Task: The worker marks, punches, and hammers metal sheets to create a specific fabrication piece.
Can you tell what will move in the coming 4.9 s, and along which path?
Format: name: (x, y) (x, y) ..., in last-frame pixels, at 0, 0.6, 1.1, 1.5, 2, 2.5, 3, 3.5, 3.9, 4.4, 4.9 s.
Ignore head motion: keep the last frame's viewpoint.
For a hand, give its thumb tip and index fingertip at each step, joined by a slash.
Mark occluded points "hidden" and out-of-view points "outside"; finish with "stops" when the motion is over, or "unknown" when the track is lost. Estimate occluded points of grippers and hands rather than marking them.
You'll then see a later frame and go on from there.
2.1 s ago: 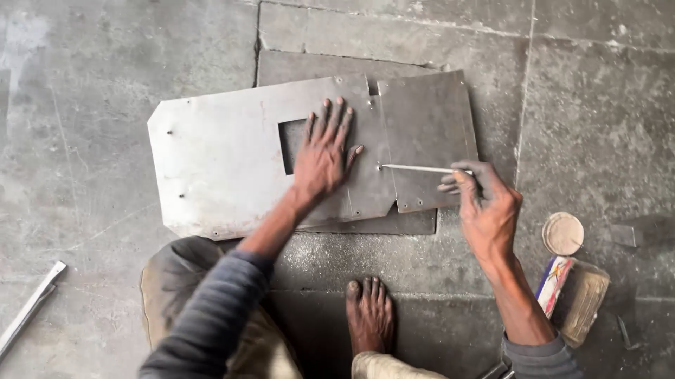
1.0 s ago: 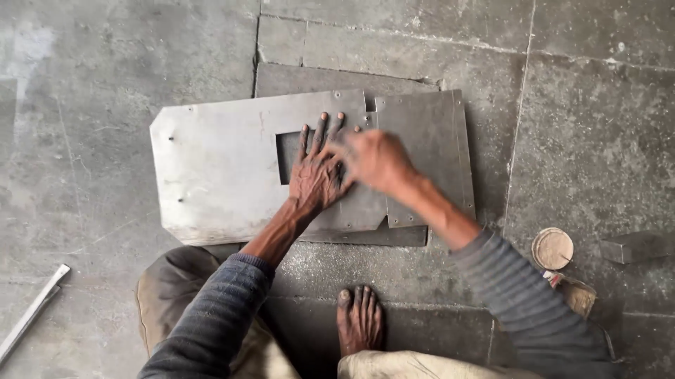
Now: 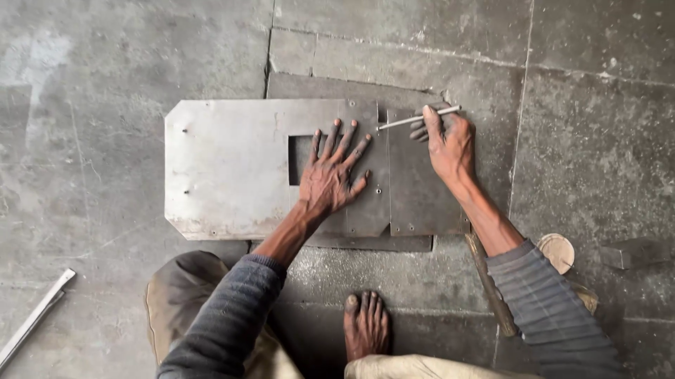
metal sheet with square cutout: (316, 168) (321, 174) (319, 175) (339, 164) (432, 170) (440, 164) (444, 162) (448, 162) (451, 159) (443, 153) (443, 158)
thin tapered metal tool: (420, 118) (425, 158) (422, 118) (444, 116) (403, 133) (363, 140) (360, 142) (380, 166) (399, 196) (334, 222) (380, 174)
left hand: (366, 176)/(368, 135) (369, 180)/(369, 140) (369, 180)/(370, 140) (246, 146)/(223, 130) (294, 170)/(288, 177) (336, 169)/(326, 150) (340, 171)/(319, 153) (341, 174)/(317, 155) (347, 166)/(324, 149) (343, 162)/(331, 146) (340, 166)/(328, 150)
right hand: (425, 111)/(419, 117) (415, 156)/(415, 159) (424, 97)/(415, 115) (448, 112)/(440, 122) (408, 122)/(397, 128) (358, 132)/(355, 137) (350, 133)/(350, 137) (372, 173)/(367, 169) (390, 189)/(386, 192) (343, 223)/(342, 221) (365, 184)/(365, 193)

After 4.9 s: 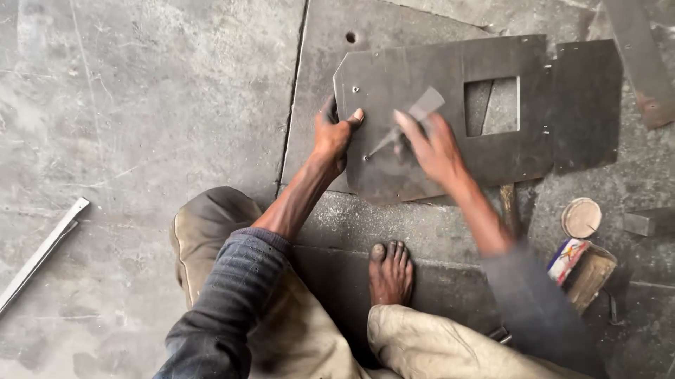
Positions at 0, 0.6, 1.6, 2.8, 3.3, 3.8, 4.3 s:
metal sheet with square cutout: (480, 114) (502, 59) hidden (457, 44) (481, 57) (481, 56) (484, 67)
thin tapered metal tool: (404, 125) hidden (504, 304) stops
wooden-handled ball-peen hammer: (509, 216) (509, 216) (509, 216) (509, 216) (494, 247) (406, 131) (417, 150)
rectangular steel block: (649, 222) (649, 222) outside hidden hidden hidden hidden
left hand: (362, 111)/(348, 92) (350, 30)/(355, 44) unknown
right hand: (393, 136)/(389, 146) (418, 179)/(437, 160) (655, 194)/(655, 218) (475, 217)/(522, 204) (485, 263)/(509, 256) (422, 182)/(432, 170) (434, 190)/(449, 175)

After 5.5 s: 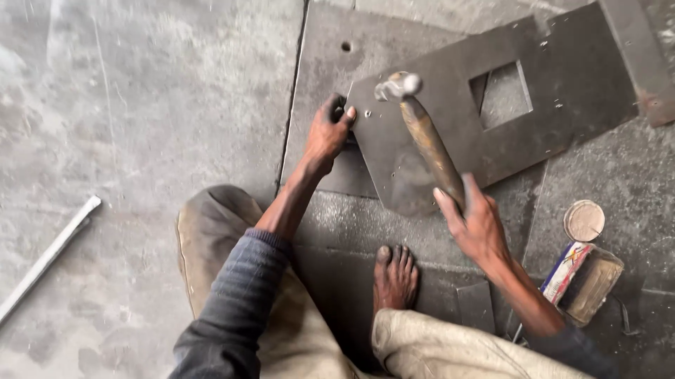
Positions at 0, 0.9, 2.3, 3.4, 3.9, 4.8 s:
metal sheet with square cutout: (494, 107) (489, 118) (397, 124) (321, 179) (316, 178) (324, 177)
wooden-handled ball-peen hammer: (432, 147) (437, 158) (488, 197) (419, 153) (424, 142) (414, 140)
left hand: (357, 113)/(353, 114) (352, 118)/(351, 119) (405, 95)/(391, 37) (323, 152)/(312, 95) (321, 147)/(308, 95) (322, 144)/(311, 95)
right hand: (441, 197)/(451, 192) (440, 192)/(451, 189) (478, 237)/(478, 236) (439, 198)/(446, 160) (440, 190)/(447, 156) (434, 183)/(440, 148)

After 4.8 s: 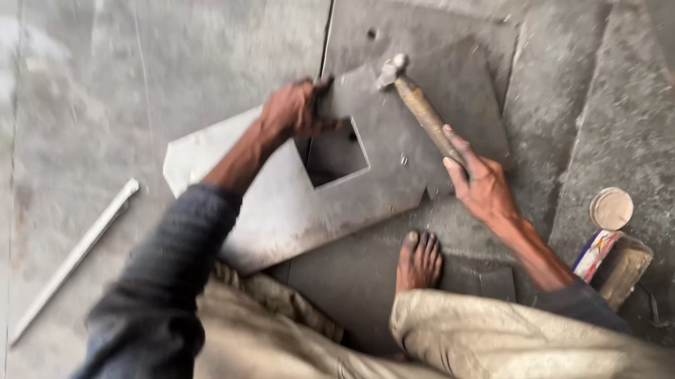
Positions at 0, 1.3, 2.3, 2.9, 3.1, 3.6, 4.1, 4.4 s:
metal sheet with square cutout: (337, 160) (311, 109) (308, 105) (256, 28) (281, 44) (332, 77) (339, 90) (340, 89)
wooden-handled ball-peen hammer: (428, 120) (511, 116) (438, 132) (465, 137) (407, 127) (420, 206) (448, 167) (447, 166)
rectangular steel block: hidden hidden hidden (372, 101) (367, 105) (319, 198) stops
left hand: (337, 127)/(327, 79) (293, 86)/(319, 29) (294, 92)/(313, 32) (250, 43)/(255, 39) unknown
right hand: (447, 162)/(454, 125) (488, 184)/(488, 159) (458, 182)/(459, 146) (475, 154)/(464, 149) (421, 152)/(420, 131) (434, 245)/(436, 217) (464, 207)/(465, 180) (465, 207)/(465, 179)

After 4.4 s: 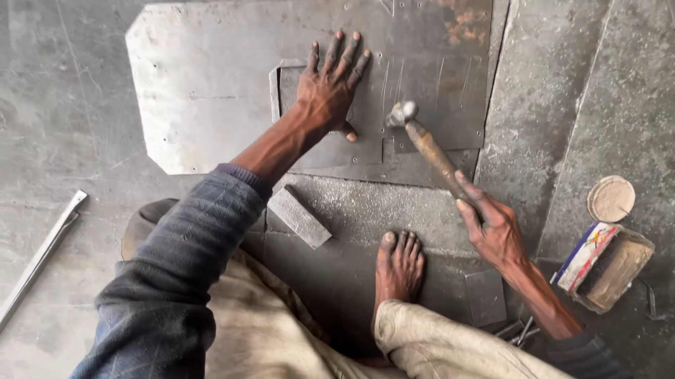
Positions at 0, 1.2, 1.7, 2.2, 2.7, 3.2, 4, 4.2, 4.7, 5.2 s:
metal sheet with square cutout: (309, 86) (316, 83) (455, 104) (453, 98) stops
wooden-handled ball-peen hammer: (437, 160) (480, 83) (515, 95) (373, 105) (368, 101) (375, 133) (345, 150) (360, 155) (430, 260) (430, 260)
rectangular steel block: (299, 217) (299, 217) (299, 217) (299, 217) (299, 217) (299, 217) (299, 217) (299, 217) (293, 194) (235, 176)
small open box with printed side: (602, 266) (602, 266) (602, 266) (602, 266) (602, 266) (602, 266) (602, 266) (602, 266) (602, 266) (577, 255)
left hand: (348, 142)/(363, 45) (354, 143)/(354, 42) (449, 128)/(454, 68) (315, 118)/(266, 38) (314, 117)/(267, 37) (316, 77)/outside (316, 89)/(280, 1) (318, 94)/(284, 9) (288, 219)/(317, 207) (354, 131)/(349, 113)
right hand: (455, 205)/(456, 175) (484, 136)/(490, 101) (514, 158)/(529, 118) (406, 143)/(401, 109) (404, 143)/(400, 109) (412, 169)/(404, 140) (388, 184)/(373, 156) (396, 199)/(392, 168) (502, 254)/(514, 246) (536, 263)/(559, 246)

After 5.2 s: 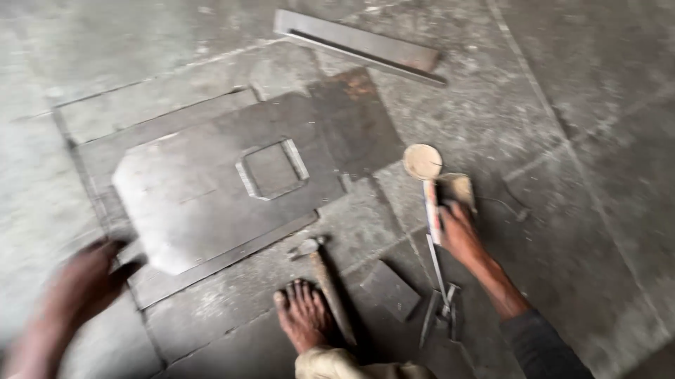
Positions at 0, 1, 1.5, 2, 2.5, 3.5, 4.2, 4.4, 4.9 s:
metal sheet with square cutout: (258, 165) (216, 216) (182, 237) (173, 235) (163, 224) (153, 226) (145, 232) (145, 232) (131, 241)
thin tapered metal tool: (437, 270) (437, 270) (437, 270) (437, 270) (437, 270) (459, 270) (240, 196) (229, 208) (214, 211)
rectangular steel block: (127, 359) outside stops
small flat steel plate: (391, 290) (391, 290) (391, 290) (391, 290) (404, 286) (253, 252) (253, 252) (253, 252) hidden
small open box with printed side: (449, 205) (495, 240) (455, 242) stops
left hand: (199, 253)/(201, 239) (259, 232)/(238, 244) (235, 251)/(220, 258) (237, 248)/(222, 259) (221, 223)/(206, 243) (206, 234)/(196, 242) (239, 246)/(213, 250) (241, 246)/(213, 249) (234, 221)/(227, 201)
right hand: (438, 230)/(439, 207) (474, 247)/(472, 239) (273, 234)/(276, 230) (276, 233)/(279, 231) (402, 311)/(411, 260) (445, 264)/(466, 247) (247, 181)/(247, 181) (239, 196)/(238, 197) (216, 211)/(219, 207)

